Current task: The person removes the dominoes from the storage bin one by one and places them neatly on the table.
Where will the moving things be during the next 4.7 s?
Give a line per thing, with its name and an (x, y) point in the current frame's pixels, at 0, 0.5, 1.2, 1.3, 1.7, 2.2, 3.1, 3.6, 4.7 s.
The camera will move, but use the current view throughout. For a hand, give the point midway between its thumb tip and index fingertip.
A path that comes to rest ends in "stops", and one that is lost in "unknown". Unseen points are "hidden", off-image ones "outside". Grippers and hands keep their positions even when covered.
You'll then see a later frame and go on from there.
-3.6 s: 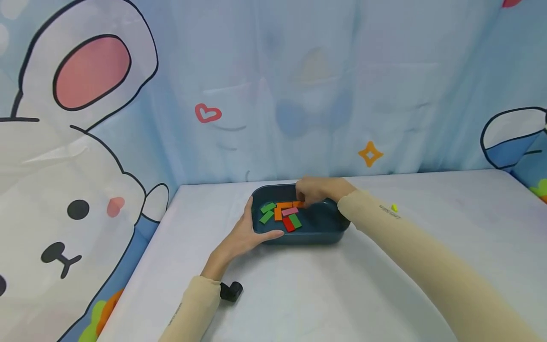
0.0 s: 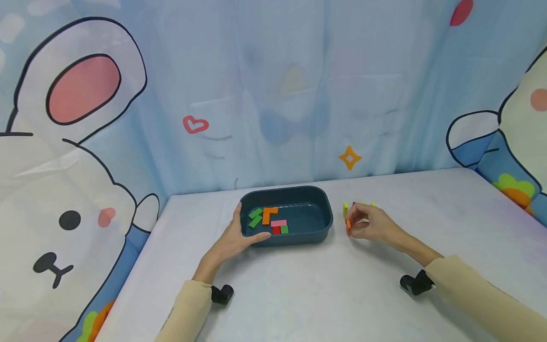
right hand: (361, 226) (360, 225) (361, 225) (361, 225) (370, 225) (355, 200) (290, 209) (291, 218) (290, 223)

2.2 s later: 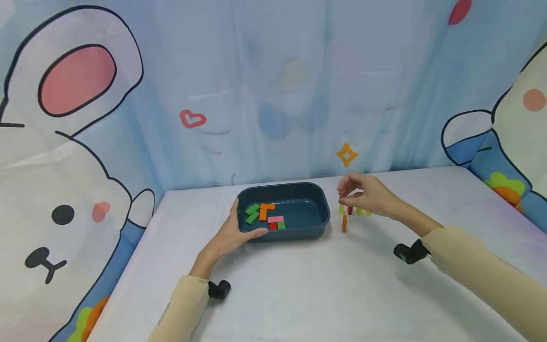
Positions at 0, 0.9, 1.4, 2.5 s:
right hand: (352, 197) (287, 205) (288, 215) (287, 220)

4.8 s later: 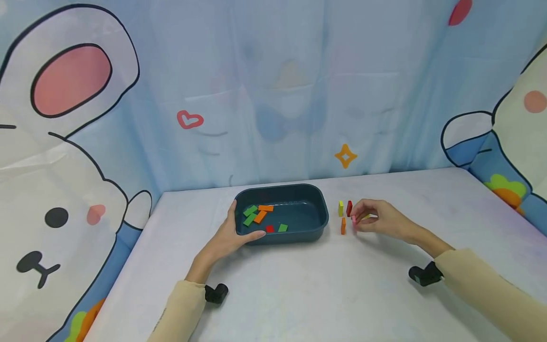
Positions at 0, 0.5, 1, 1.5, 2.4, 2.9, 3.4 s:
right hand: (364, 221) (364, 224) (365, 225) (364, 225) (381, 228) (337, 203) (301, 209)

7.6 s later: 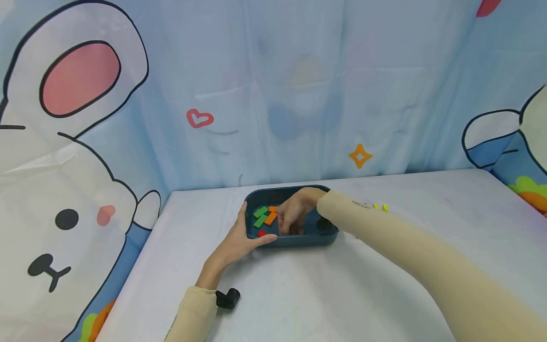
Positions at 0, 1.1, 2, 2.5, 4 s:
green domino: hidden (309, 233) (328, 206) (390, 222) (379, 230)
right hand: (300, 236) (318, 234) (343, 209) (401, 218) (393, 231)

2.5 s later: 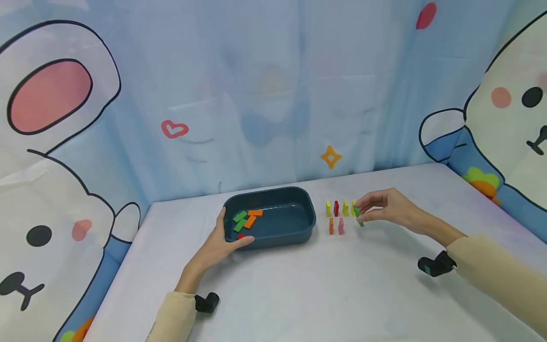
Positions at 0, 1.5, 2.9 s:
green domino: (358, 216) (351, 225) (349, 226)
right hand: (368, 211) (363, 224) (307, 205)

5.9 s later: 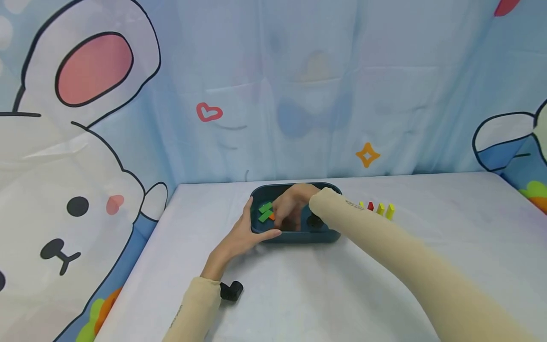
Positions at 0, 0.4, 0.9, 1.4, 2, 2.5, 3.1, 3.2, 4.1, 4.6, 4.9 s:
red domino: hidden hidden hidden hidden (302, 229) (319, 218) (388, 196) (396, 204) (398, 230) stops
right hand: (294, 231) (302, 230) (303, 230) (304, 230) (311, 230) (331, 218) (398, 198) (407, 204) (411, 227) (411, 228) (422, 229)

